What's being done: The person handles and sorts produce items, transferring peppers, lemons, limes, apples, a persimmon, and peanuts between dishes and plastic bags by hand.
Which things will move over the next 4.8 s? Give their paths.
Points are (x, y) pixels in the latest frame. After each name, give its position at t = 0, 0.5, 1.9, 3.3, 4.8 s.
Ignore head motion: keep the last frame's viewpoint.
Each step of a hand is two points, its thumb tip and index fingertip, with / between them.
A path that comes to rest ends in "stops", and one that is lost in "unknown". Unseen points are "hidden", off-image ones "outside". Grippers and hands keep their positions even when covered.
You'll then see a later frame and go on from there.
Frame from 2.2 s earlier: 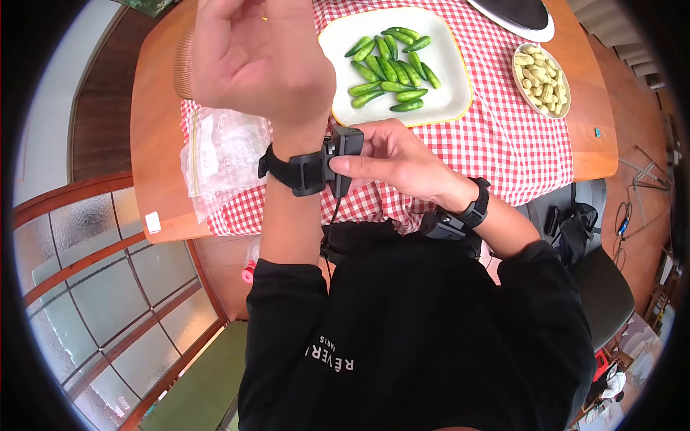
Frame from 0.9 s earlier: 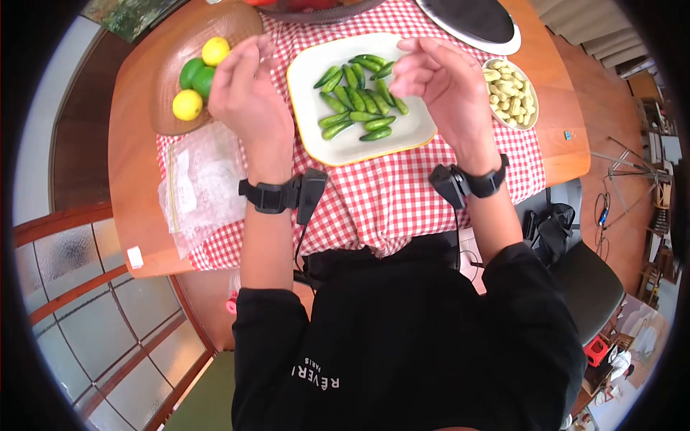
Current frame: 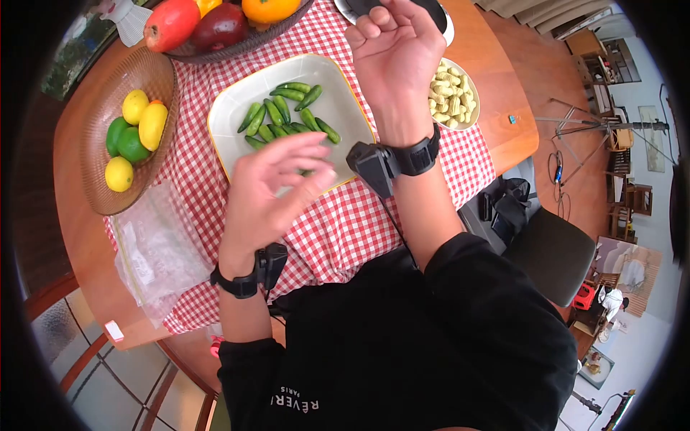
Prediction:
small green pepper: hidden hidden hidden (254, 115) (233, 178)
handful of green peppers: (285, 116) (285, 116) (285, 129) (289, 148) (283, 136)
left hand: (324, 170)/(319, 133) (363, 188)/(347, 163) (277, 155)/(283, 128) (257, 169)/(254, 142) (230, 188)/(227, 177)
right hand: outside outside (315, 130)/(301, 115) (305, 124)/(294, 113) (303, 107)/(296, 96)

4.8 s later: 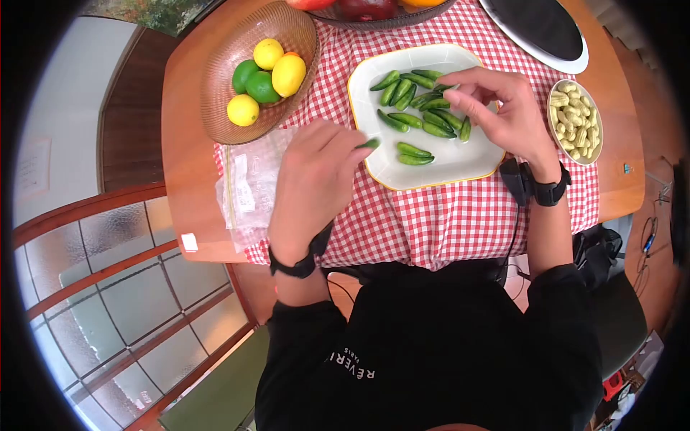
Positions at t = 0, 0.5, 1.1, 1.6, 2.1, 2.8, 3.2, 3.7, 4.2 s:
clear plastic bag: (250, 185) (250, 185) (266, 172) (231, 184) (270, 165) (275, 179) stops
small green pepper: (368, 144) (326, 166) (295, 184) (234, 179) hidden hidden (298, 196) stops
left hand: (363, 153)/(364, 143) (282, 174)/(291, 169) (311, 202)/(296, 200) (223, 199)/(221, 203) (341, 177)/(332, 176) (349, 187)/(349, 172) (408, 163)/(419, 135) (406, 139)/(408, 89) (407, 131)/(412, 106)
right hand: (448, 98)/(443, 85) (448, 98)/(440, 90) (456, 94)/(450, 88) (454, 89)/(447, 85) (455, 90)/(449, 87) (454, 92)/(451, 86) (463, 157)/(446, 133) (464, 120)/(452, 88) (446, 125)/(433, 107)

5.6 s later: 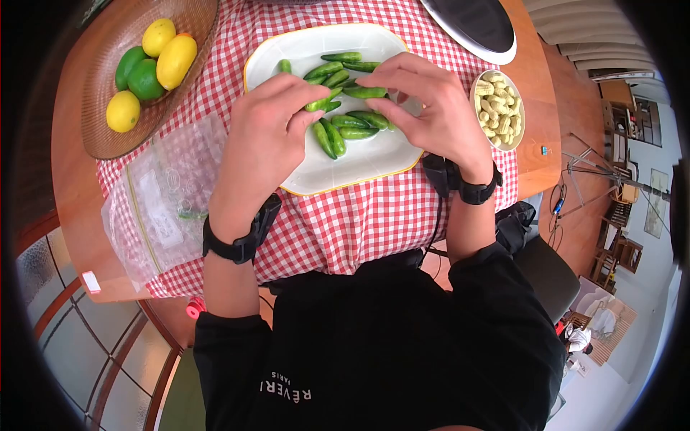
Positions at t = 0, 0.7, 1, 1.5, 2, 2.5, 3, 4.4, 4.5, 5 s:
small bunch of green peppers: (345, 98) (351, 109) (352, 99) (352, 103) (383, 56) (340, 102) (261, 149) (188, 207) stops
handful of green peppers: (343, 125) (343, 125) (343, 125) (343, 125) (343, 125) (343, 125) (343, 125) (326, 96) (323, 93) (330, 97)
left hand: (315, 113)/(324, 90) (337, 122)/(331, 92) (331, 119)/(324, 87) (331, 115)/(327, 95) (306, 108)/(302, 96) (247, 197)/(242, 179) (208, 211)/(200, 201) (317, 198)/(326, 168) (320, 173)/(336, 121) (323, 132)/(323, 80)
right hand: (374, 104)/(365, 84) (360, 123)/(355, 103) (376, 105)/(365, 91) (364, 115)/(365, 94) (382, 85)/(383, 60) (345, 122)/(338, 101) (284, 195)/(268, 178) (374, 126)/(349, 102) (363, 129)/(335, 110) (361, 118)/(339, 73)

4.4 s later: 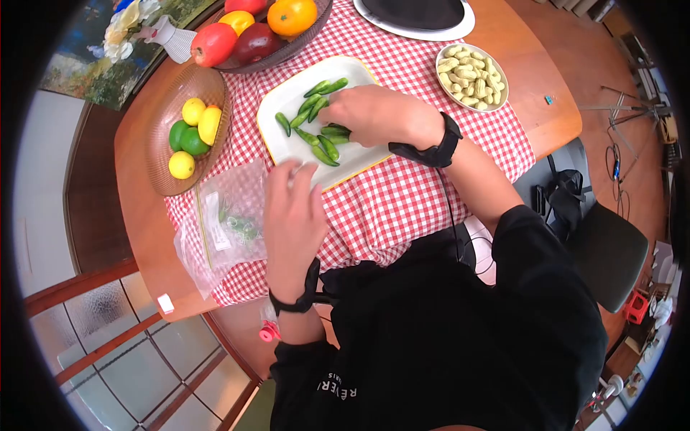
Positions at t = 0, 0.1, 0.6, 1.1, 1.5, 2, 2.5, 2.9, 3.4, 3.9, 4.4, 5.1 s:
handful of green peppers: (317, 121) (314, 119) (321, 121) (329, 131) (329, 125) (327, 121) (320, 121) (330, 122) (325, 124) (326, 127) (329, 136) (317, 127)
left hand: (316, 191)/(311, 165) (319, 174)/(314, 133) (321, 147)/(308, 110) (319, 164)/(310, 118) (323, 146)/(319, 118) (319, 155)/(307, 116) (314, 147)/(304, 106) (318, 148)/(317, 120) (316, 153)/(314, 117) (322, 146)/(319, 113) (323, 154)/(321, 126) (320, 135)/(314, 122)
right hand: (355, 130)/(331, 119) (347, 135)/(323, 128) (345, 128)/(317, 102) (361, 124)/(336, 105) (348, 124)/(331, 112) (358, 110)/(336, 90) (347, 119)/(328, 104) (352, 139)/(318, 115) (347, 126)/(321, 103) (350, 120)/(325, 108) (355, 136)/(322, 115) (343, 126)/(321, 115)

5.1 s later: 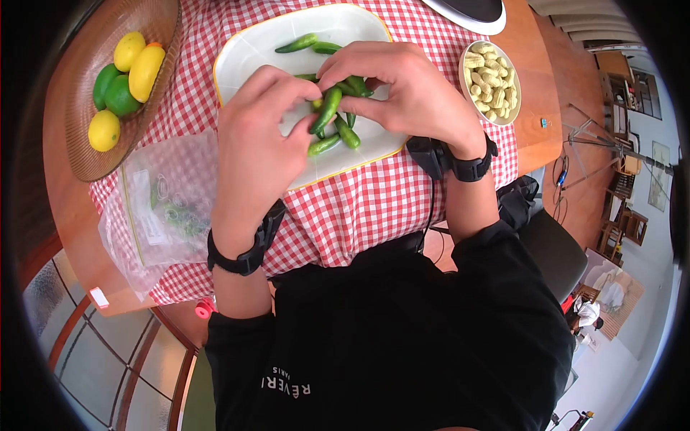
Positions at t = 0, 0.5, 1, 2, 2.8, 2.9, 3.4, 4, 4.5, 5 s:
clear plastic bag: (162, 207) (162, 207) (162, 207) (157, 215) (159, 222) (160, 220) (162, 222) (167, 220) stops
handful of green peppers: (339, 97) (338, 91) (370, 38) (214, 204) (184, 186) (184, 199) (188, 213) stops
handful of green peppers: (332, 131) (332, 131) (332, 131) (332, 131) (332, 131) (332, 131) (332, 131) (332, 131) (330, 98) (337, 93)
left hand: (313, 112)/(311, 92) (314, 100)/(306, 78) (272, 93)/(248, 81) (189, 231)/(189, 228) (200, 241)/(197, 234) (195, 246)/(191, 238) (172, 261)/(169, 251) (239, 238)/(234, 245) (313, 157)/(319, 139) (308, 135)/(291, 89)
right hand: (346, 105)/(321, 83) (342, 93)/(328, 73) (372, 36)/(362, 25) (225, 215)/(197, 218) (192, 217)/(178, 203) (182, 234)/(169, 215) (212, 233)/(190, 238) (357, 120)/(335, 110) (364, 121)/(351, 109) (362, 98)/(327, 45)

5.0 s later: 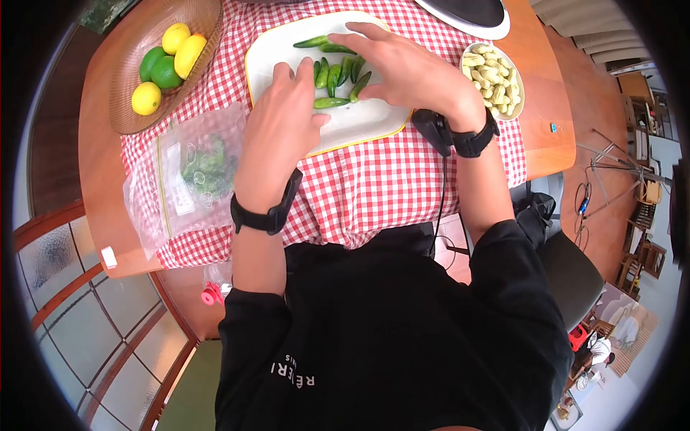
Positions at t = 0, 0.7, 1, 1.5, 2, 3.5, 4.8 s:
handful of green peppers: (339, 73) (313, 68) (311, 76) (306, 89) (303, 93) (323, 79) (322, 74)
left hand: (318, 115)/(306, 76) (320, 89)/(316, 68) (269, 49)/(265, 47) (269, 21)/(267, 17) (299, 15)/(298, 11) (316, 81)/(306, 60) (312, 75)/(309, 53)
right hand: (366, 86)/(335, 40) (339, 90)/(301, 36) (333, 87)/(304, 44) (337, 95)/(314, 61) (339, 98)/(315, 63) (327, 78)/(313, 58) (349, 33)/(307, 52)

